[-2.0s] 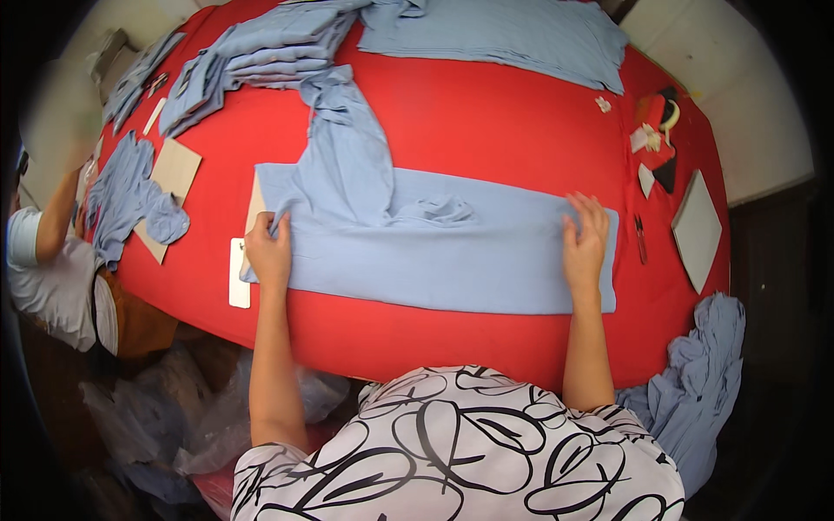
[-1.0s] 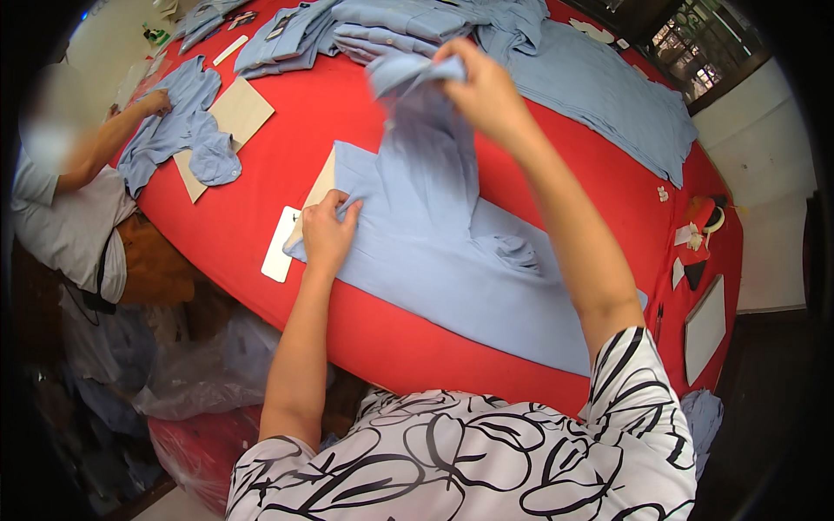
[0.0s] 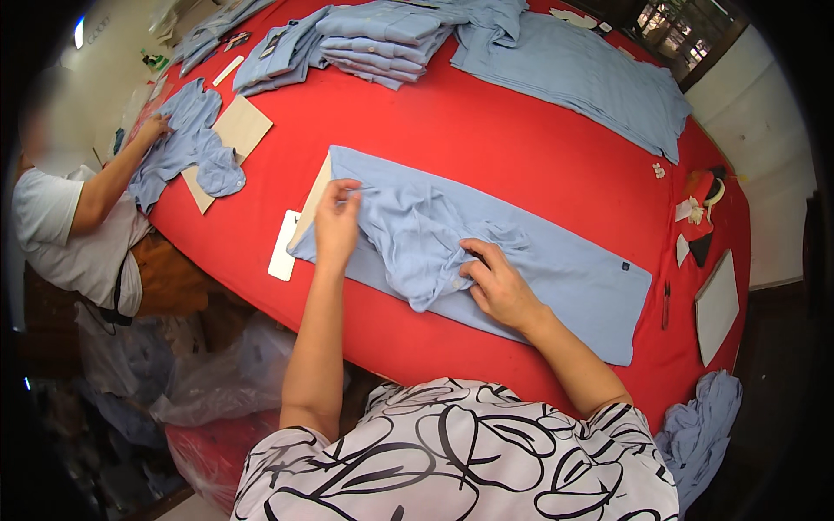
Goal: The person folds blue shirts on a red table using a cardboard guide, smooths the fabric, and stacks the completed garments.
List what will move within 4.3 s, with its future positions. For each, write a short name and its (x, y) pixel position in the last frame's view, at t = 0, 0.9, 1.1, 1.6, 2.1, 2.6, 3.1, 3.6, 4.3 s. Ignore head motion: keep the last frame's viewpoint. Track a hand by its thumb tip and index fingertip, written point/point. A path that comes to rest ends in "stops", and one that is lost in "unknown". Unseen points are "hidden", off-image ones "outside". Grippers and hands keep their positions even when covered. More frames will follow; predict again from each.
light blue shirt with hang tag: (456, 247) (473, 255) (487, 260) (487, 262) (465, 252) (456, 251) (434, 242) (410, 228) (380, 220)
left hand: (360, 196)/(355, 186) (412, 202)/(414, 187) (444, 257)/(456, 233) (457, 259)/(463, 227) (467, 259)/(475, 228) (452, 261)/(462, 242) (511, 304)/(512, 265) (441, 230)/(419, 214) (329, 216)/(307, 219)
right hand: (476, 283)/(466, 272) (507, 287)/(492, 273) (588, 294)/(582, 281) (616, 329)/(632, 331) (511, 289)/(520, 259) (555, 285)/(559, 264) (559, 289)/(569, 260) (555, 256)/(518, 210) (481, 269)/(475, 247)

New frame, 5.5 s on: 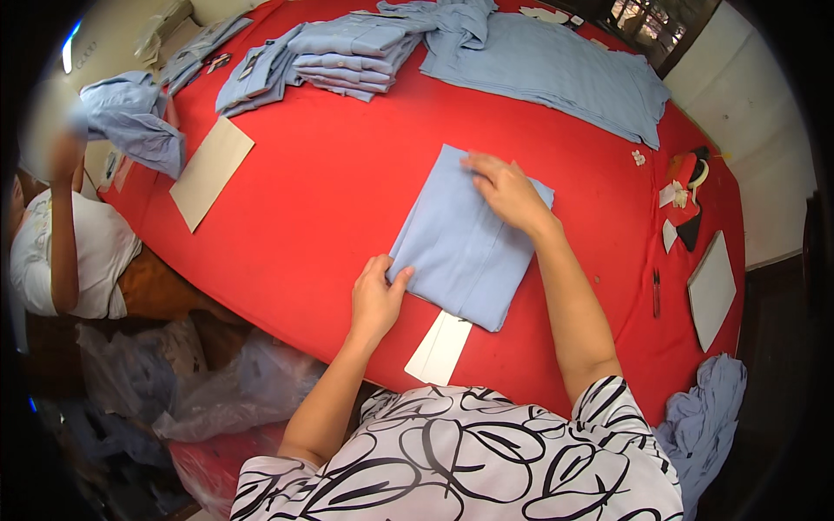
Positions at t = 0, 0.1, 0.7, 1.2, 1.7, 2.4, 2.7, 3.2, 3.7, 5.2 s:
light blue shirt with hang tag: (469, 238) (468, 240) (468, 224) (473, 217) (476, 215) (476, 214) (477, 213) (477, 214) (475, 204) (486, 247)
left hand: (409, 273)/(391, 269) (407, 278)/(391, 278) (413, 278)/(397, 276) (422, 272)/(405, 272) (416, 272)/(399, 269) (416, 267)/(398, 259) (419, 259)/(400, 254) (424, 253)/(428, 257) (426, 224)/(423, 225) (371, 242)/(385, 215)
right hand: (473, 187)/(463, 165) (462, 170)/(461, 144) (483, 186)/(502, 155) (448, 186)/(463, 151) (539, 170)/(548, 161) (524, 272)/(538, 248) (519, 284)/(534, 268) (522, 278)/(524, 285) (521, 262)/(531, 265) (589, 284)/(586, 251)

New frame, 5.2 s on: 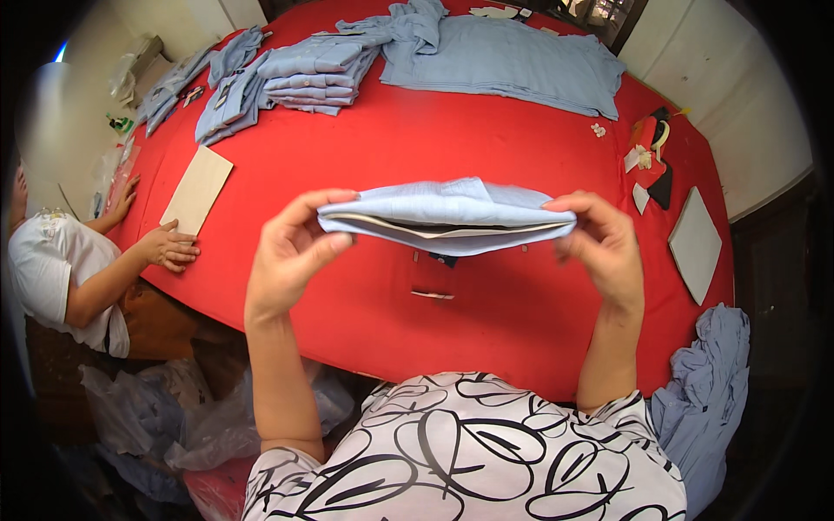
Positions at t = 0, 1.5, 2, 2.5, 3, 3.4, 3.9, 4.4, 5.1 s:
light blue shirt with hang tag: (446, 215) (435, 255) stops
left hand: (343, 225)/(353, 201) (400, 177)/(397, 170) (456, 195)/(449, 182) (451, 179)/(448, 174) (449, 183)/(446, 179) (435, 176)/(431, 168) (428, 253)/(424, 232) (410, 251)/(407, 235) (383, 205)/(387, 191)
right hand: (551, 236)/(543, 206) (491, 167)/(487, 159) (489, 179)/(491, 180) (493, 179)/(496, 172) (467, 280)/(469, 261) (468, 278)/(468, 258) (444, 281)/(452, 246) (449, 279)/(453, 251) (498, 223)/(496, 201)

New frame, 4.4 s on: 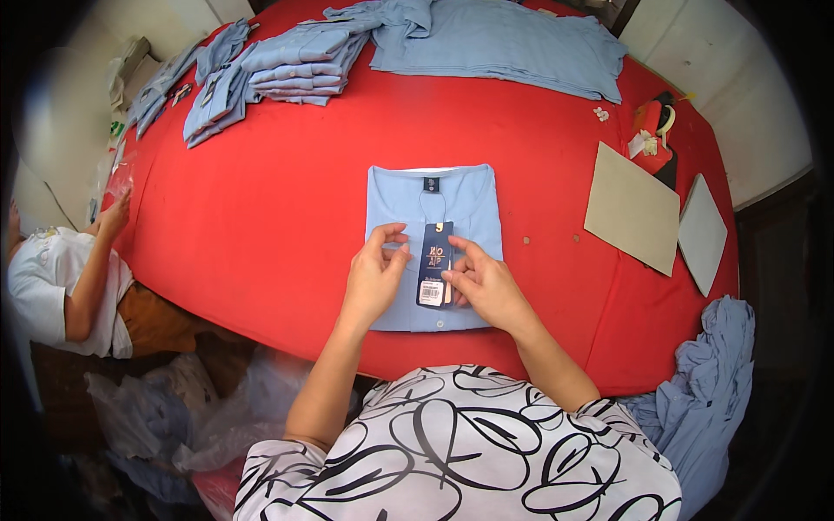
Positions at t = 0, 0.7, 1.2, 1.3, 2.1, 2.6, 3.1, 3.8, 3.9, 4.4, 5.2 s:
light blue shirt with hang tag: (433, 247) (434, 247) (324, 200) (284, 181) (271, 169) stops
beige and white cardboard sheet: (632, 208) (632, 208) (632, 208) (632, 208) (632, 208) (642, 209) (743, 234) (704, 238) (703, 234) stops
left hand: (405, 247)/(402, 229) (376, 199)/(380, 184) (278, 158)/(293, 135) (252, 136)/(263, 121) (291, 121)/(293, 102) (402, 178)/(399, 159) (400, 178)/(398, 158) unknown
right hand: (447, 276)/(451, 245) (498, 213)/(495, 190) (474, 226)/(466, 210) (475, 229)/(464, 217) (558, 211)/(575, 191) (614, 220)/(616, 205) (727, 297)/(733, 294) (690, 269)/(690, 266) (687, 261)/(685, 258) (682, 257)/(677, 254) (650, 249)/(652, 252)

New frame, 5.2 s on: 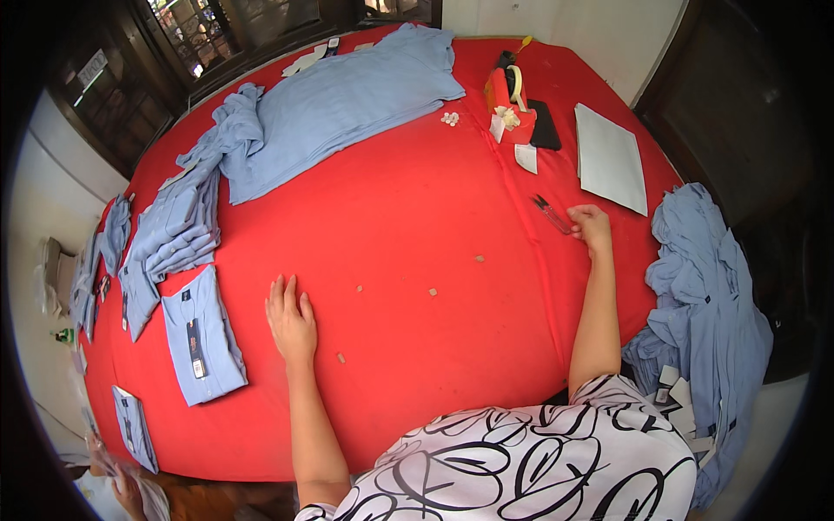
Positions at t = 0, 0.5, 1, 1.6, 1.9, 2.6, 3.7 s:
light blue shirt: (341, 104) (341, 104) (341, 104) (341, 104) (341, 104) (342, 105) (436, 339)
thread snips: (551, 214) (527, 173) (509, 160) stops
right hand: (567, 209)/(573, 209) (531, 189)/(540, 185) (509, 175)/(521, 165) (508, 170)/(515, 158) (510, 165)/(524, 154) (352, 126)/(347, 121) (456, 311)/(450, 297)

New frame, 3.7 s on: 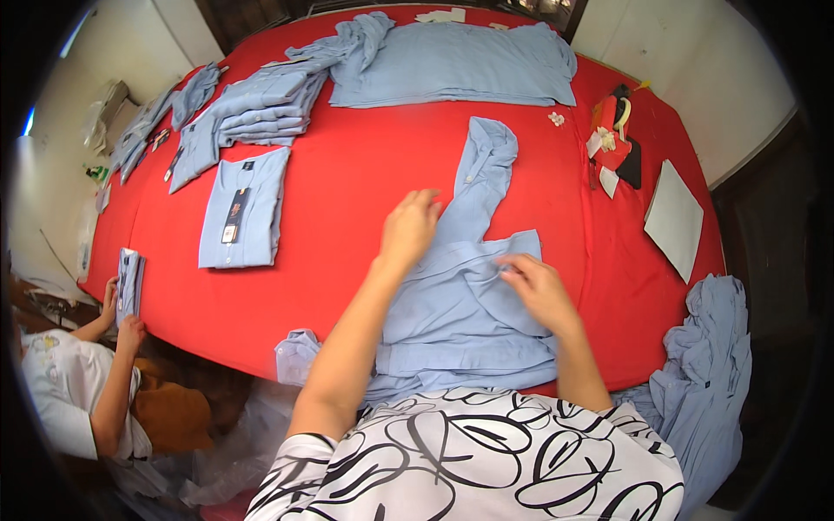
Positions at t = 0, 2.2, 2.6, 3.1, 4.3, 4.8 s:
light blue shirt: (463, 306) (452, 254) (437, 255) (437, 266) (444, 262) (444, 262)
left hand: (438, 208)/(434, 193) (349, 104)/(336, 111) (298, 199)/(290, 187) (288, 315)/(269, 319) (319, 313)/(303, 281) (316, 308)/(300, 275)
right hand: (505, 277)/(503, 264) (589, 174)/(598, 170) (585, 238)/(593, 219) (595, 354)/(614, 346) (578, 289)/(592, 269) (553, 172)/(568, 156)

